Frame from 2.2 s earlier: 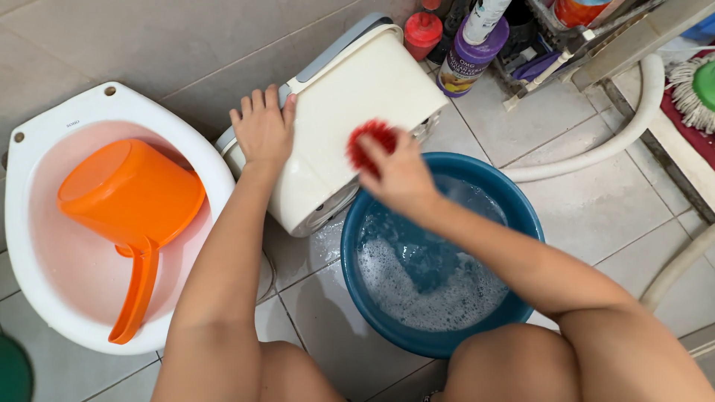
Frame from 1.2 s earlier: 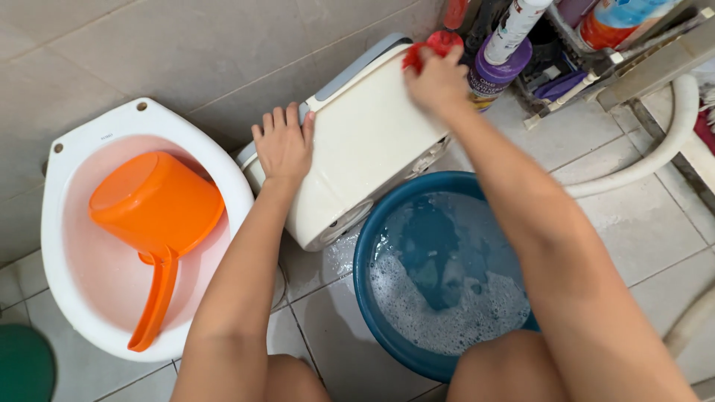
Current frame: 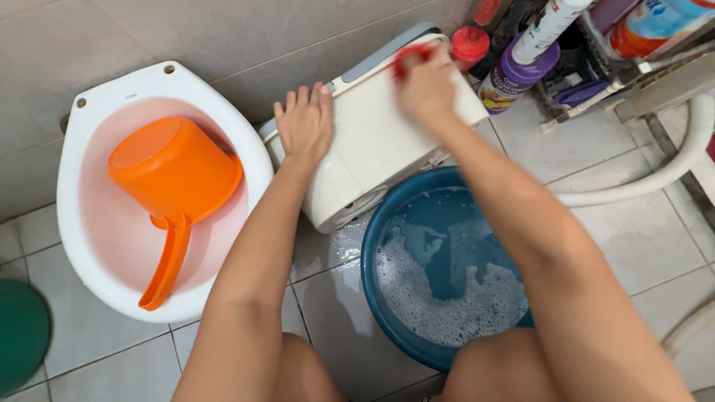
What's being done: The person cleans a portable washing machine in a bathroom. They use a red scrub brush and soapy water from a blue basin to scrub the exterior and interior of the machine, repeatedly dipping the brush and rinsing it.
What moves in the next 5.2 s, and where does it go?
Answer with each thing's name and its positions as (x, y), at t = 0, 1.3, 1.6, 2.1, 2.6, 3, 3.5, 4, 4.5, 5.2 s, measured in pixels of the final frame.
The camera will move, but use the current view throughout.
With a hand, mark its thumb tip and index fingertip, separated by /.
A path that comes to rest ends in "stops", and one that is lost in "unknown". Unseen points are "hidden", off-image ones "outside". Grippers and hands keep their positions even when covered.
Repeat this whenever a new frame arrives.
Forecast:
cream plastic tub with gray rim: (374, 132) (375, 129) (372, 129) (376, 125) (386, 126) (401, 81) (392, 62) (373, 69) (363, 88) (358, 102)
red scrub brush: (412, 64) (445, 148) (491, 117) (510, 156) (470, 230) (478, 239) (472, 228) (491, 90) (338, 39) outside
left hand: (324, 91)/(320, 83) (327, 94)/(317, 80) (327, 94)/(317, 80) (339, 76)/(322, 65) (421, 39)/(390, 39) outside (314, 59)/(308, 46) (247, 8)/(285, 24) (239, 39)/(280, 68) (239, 52)/(283, 65)
right hand: (384, 89)/(394, 66) (429, 170)/(440, 141) (454, 137)/(472, 107) (489, 164)/(507, 137) (465, 252)/(459, 223) (474, 261)/(466, 235) (468, 248)/(463, 219) (472, 114)/(477, 61) (343, 78)/(338, 29) (314, 28)/outside

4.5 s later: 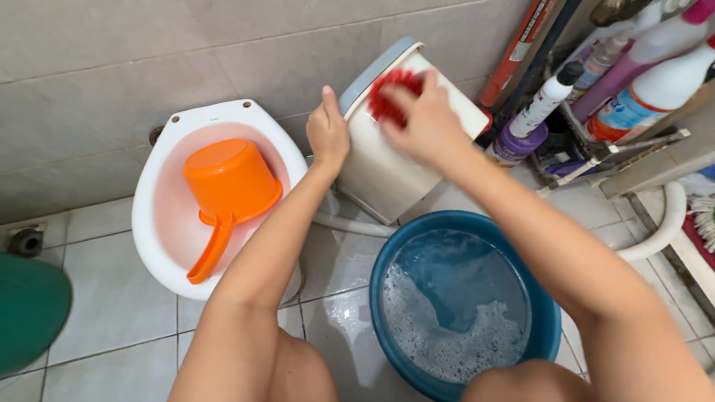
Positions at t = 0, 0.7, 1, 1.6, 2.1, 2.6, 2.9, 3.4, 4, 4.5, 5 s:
cream plastic tub with gray rim: (404, 134) (400, 143) (402, 143) (403, 142) (405, 139) (406, 140) (414, 131) (408, 131) (406, 139) (411, 140) (421, 123)
red scrub brush: (397, 97) (401, 54) (413, 48) (423, 46) (426, 54) (387, 73) (529, 139) (470, 209) (382, 93) (398, 75) (369, 123)
left hand: (329, 89)/(345, 113) (324, 98)/(347, 112) (323, 97)/(345, 117) (324, 100)/(342, 121) (325, 103)/(342, 116) (332, 98)/(354, 115) (341, 93)/(366, 115) (343, 96)/(367, 108) (348, 94)/(384, 99) (346, 92)/(385, 106) (339, 91)/(379, 99)
right hand: (396, 122)/(397, 91) (383, 88)/(384, 57) (385, 89)/(388, 57) (398, 72)/(406, 45) (399, 81)/(409, 52) (382, 96)/(385, 62) (496, 163)/(518, 134) (469, 208)/(472, 183) (380, 139)/(364, 108) (389, 121)/(379, 90) (373, 149)/(358, 116)

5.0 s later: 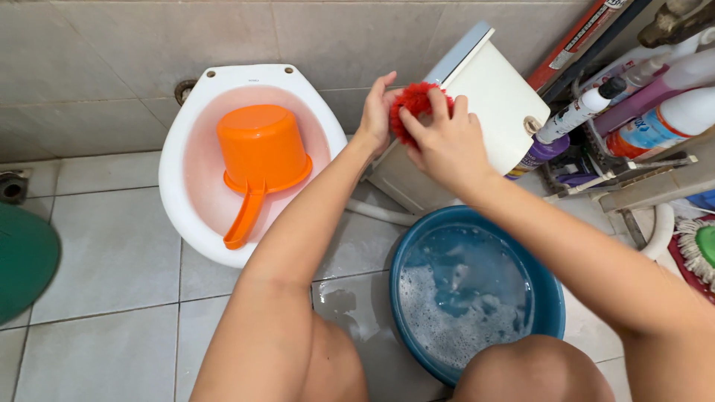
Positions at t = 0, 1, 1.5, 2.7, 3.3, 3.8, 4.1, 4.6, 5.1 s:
cream plastic tub with gray rim: (464, 121) (441, 140) (441, 147) (451, 157) (436, 168) stops
red scrub brush: (420, 113) (491, 54) (423, 83) (413, 124) (452, 109) (432, 115) (461, 109) (461, 113) (507, 112)
left hand: (386, 76)/(423, 91) (384, 66)/(386, 92) (376, 72)/(382, 95) (365, 111)/(365, 133) (364, 114)/(362, 131) stops
right hand: (419, 140)/(411, 104) (462, 70)/(471, 44) (421, 108)/(426, 72) (405, 149)/(414, 114) (425, 121)/(435, 99) (421, 132)/(434, 107) (440, 124)/(453, 105) (457, 120)/(466, 106) (484, 109)/(495, 101)

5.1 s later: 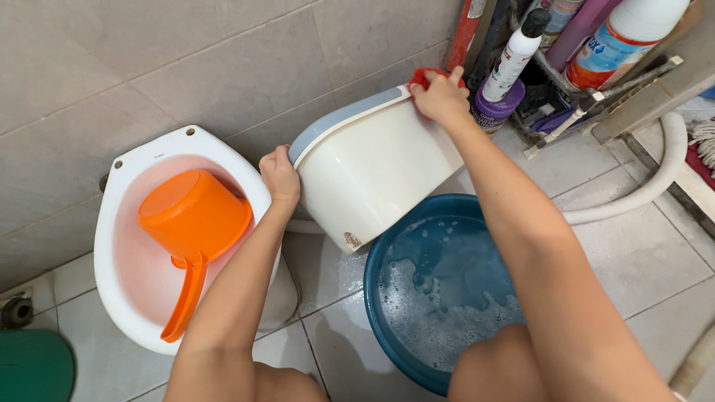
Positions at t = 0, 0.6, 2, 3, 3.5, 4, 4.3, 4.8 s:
red scrub brush: (430, 83) (404, 88) (478, 141) (408, 122) (331, 162) (369, 134) (367, 172) (392, 195)
right hand: (402, 90)/(416, 74) (389, 100)/(401, 80) (454, 155)/(469, 133) (381, 136)/(388, 107) (334, 179)/(333, 147) (369, 147)/(375, 120) (367, 191)/(369, 160) (390, 214)/(394, 182)

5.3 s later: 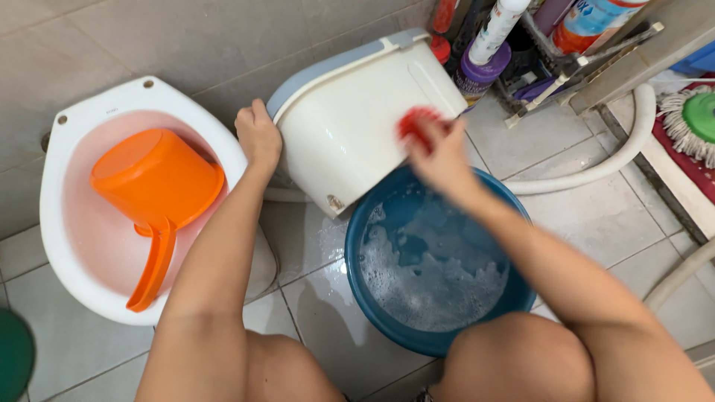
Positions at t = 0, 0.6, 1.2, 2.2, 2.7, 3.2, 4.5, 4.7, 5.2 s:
cream plastic tub with gray rim: (360, 118) (357, 118) (343, 113) (382, 68) (376, 76) (381, 77) (386, 57) (385, 59) (395, 59)
red scrub brush: (422, 131) (467, 133) (383, 70) (343, 124) (414, 79) (408, 200) (447, 100) (434, 75) (465, 172)
left hand: (256, 99)/(265, 121) (251, 92)/(263, 114) (321, 34)/(319, 54) outside/(341, 21) outside/(330, 12) outside (376, 21)/outside (378, 15)/outside (384, 14)/outside
right hand: (409, 143)/(419, 116) (445, 152)/(455, 128) (380, 116)/(374, 72) (349, 142)/(326, 102) (387, 135)/(378, 94) (413, 225)/(395, 196) (421, 116)/(426, 80) (418, 110)/(420, 72) (447, 197)/(448, 167)

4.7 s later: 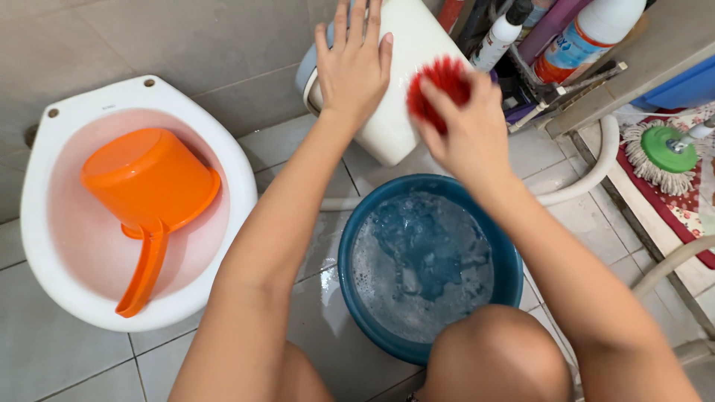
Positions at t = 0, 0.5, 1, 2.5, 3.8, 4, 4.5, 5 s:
cream plastic tub with gray rim: (391, 76) (400, 77) (399, 77) (400, 77) (418, 63) (417, 63) (403, 84) (365, 120)
red scrub brush: (440, 95) (460, 188) (486, 121) (445, 242) (456, 76) (474, 47) (451, 234) (415, 160)
left hand: (388, 34)/outside (393, 34)/outside (391, 39)/outside (387, 37)/outside (443, 3)/outside outside (395, 55)/(368, 3) (331, 83)/(283, 56)
right hand: (423, 126)/(427, 91) (442, 210)/(445, 182) (451, 151)/(466, 120) (433, 242)/(438, 226) (432, 116)/(434, 77) (440, 89)/(446, 51) (443, 254)/(441, 229) (410, 191)/(424, 154)

